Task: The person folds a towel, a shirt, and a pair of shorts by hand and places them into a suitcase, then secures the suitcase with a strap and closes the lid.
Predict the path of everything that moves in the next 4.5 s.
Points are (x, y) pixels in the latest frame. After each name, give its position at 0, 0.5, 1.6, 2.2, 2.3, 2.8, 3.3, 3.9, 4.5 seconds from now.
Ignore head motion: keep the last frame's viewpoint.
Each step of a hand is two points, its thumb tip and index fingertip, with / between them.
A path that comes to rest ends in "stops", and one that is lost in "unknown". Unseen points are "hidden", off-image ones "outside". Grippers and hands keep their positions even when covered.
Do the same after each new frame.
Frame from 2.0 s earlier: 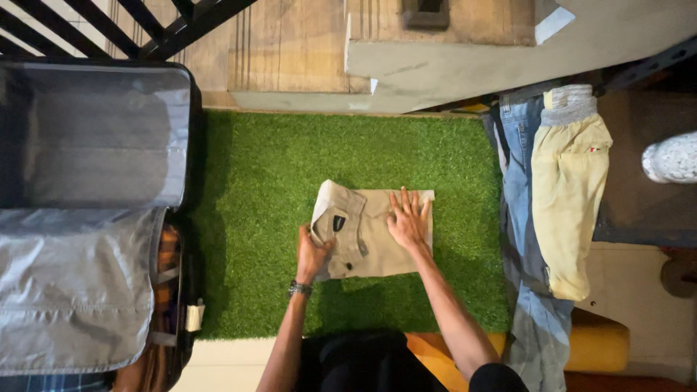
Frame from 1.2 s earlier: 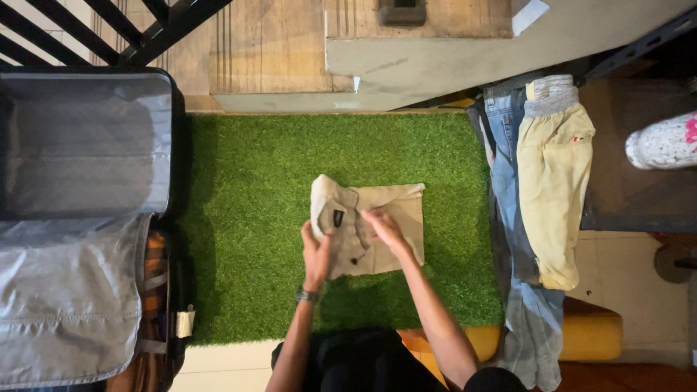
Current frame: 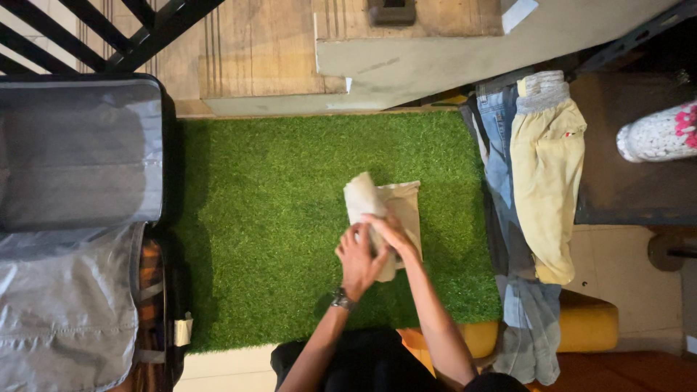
beige shorts: (381, 223) (391, 226) (371, 244) (352, 249) (353, 248) (353, 247) (349, 242) (325, 255) (86, 164)
left hand: (385, 247)/(367, 224) (401, 196)/(386, 170) (356, 216)/(334, 213) (347, 250)/(342, 230) (351, 252)/(349, 231) (346, 247)/(347, 227) (318, 237)/(290, 224) (286, 253)/(275, 231) (33, 182)/outside
right hand: (363, 220)/(365, 208) (405, 214)/(433, 214) (389, 243)/(403, 247) (353, 251)/(367, 225) (354, 255)/(371, 227) (350, 252)/(371, 226) (375, 234)/(407, 228) (356, 236)/(363, 230) (151, 170)/(152, 132)

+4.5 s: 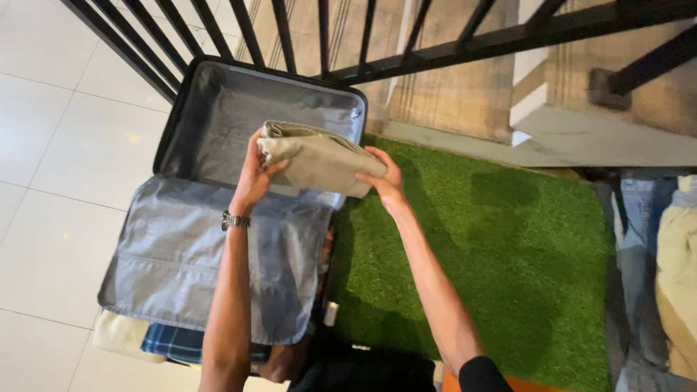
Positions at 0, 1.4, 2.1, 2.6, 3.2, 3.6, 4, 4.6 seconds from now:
beige shorts: (319, 160) (294, 177) (302, 186) (297, 184) (292, 179) (291, 178) (293, 175) (295, 171)
left hand: (287, 163)/(268, 127) (272, 168)/(270, 153) (293, 168)/(293, 162) (293, 162)/(289, 153) (265, 147)/(266, 148) (269, 144)/(268, 151) (295, 167)/(287, 146) (316, 156)/(314, 142)
right hand: (355, 178)/(366, 148) (290, 206)/(305, 170) (316, 170)/(321, 170) (314, 172)/(321, 168) (299, 183)/(310, 164) (299, 182)/(311, 164) (294, 179)/(315, 155) (317, 172)/(321, 152)

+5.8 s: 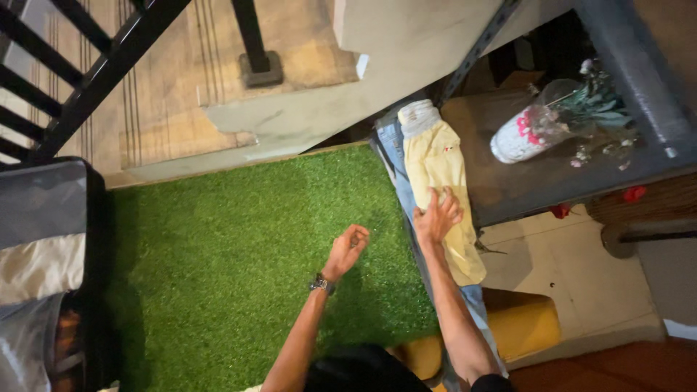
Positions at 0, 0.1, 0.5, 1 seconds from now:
yellow shorts with gray waistband: (439, 187) (438, 187) (417, 207) (334, 276)
left hand: (364, 241)/(366, 234) (370, 241)/(370, 234) (360, 220)/(366, 213) (294, 283)/(292, 256)
right hand: (415, 210)/(433, 191) (423, 204)/(430, 191) (410, 209)/(405, 211) (316, 292)/(317, 289)

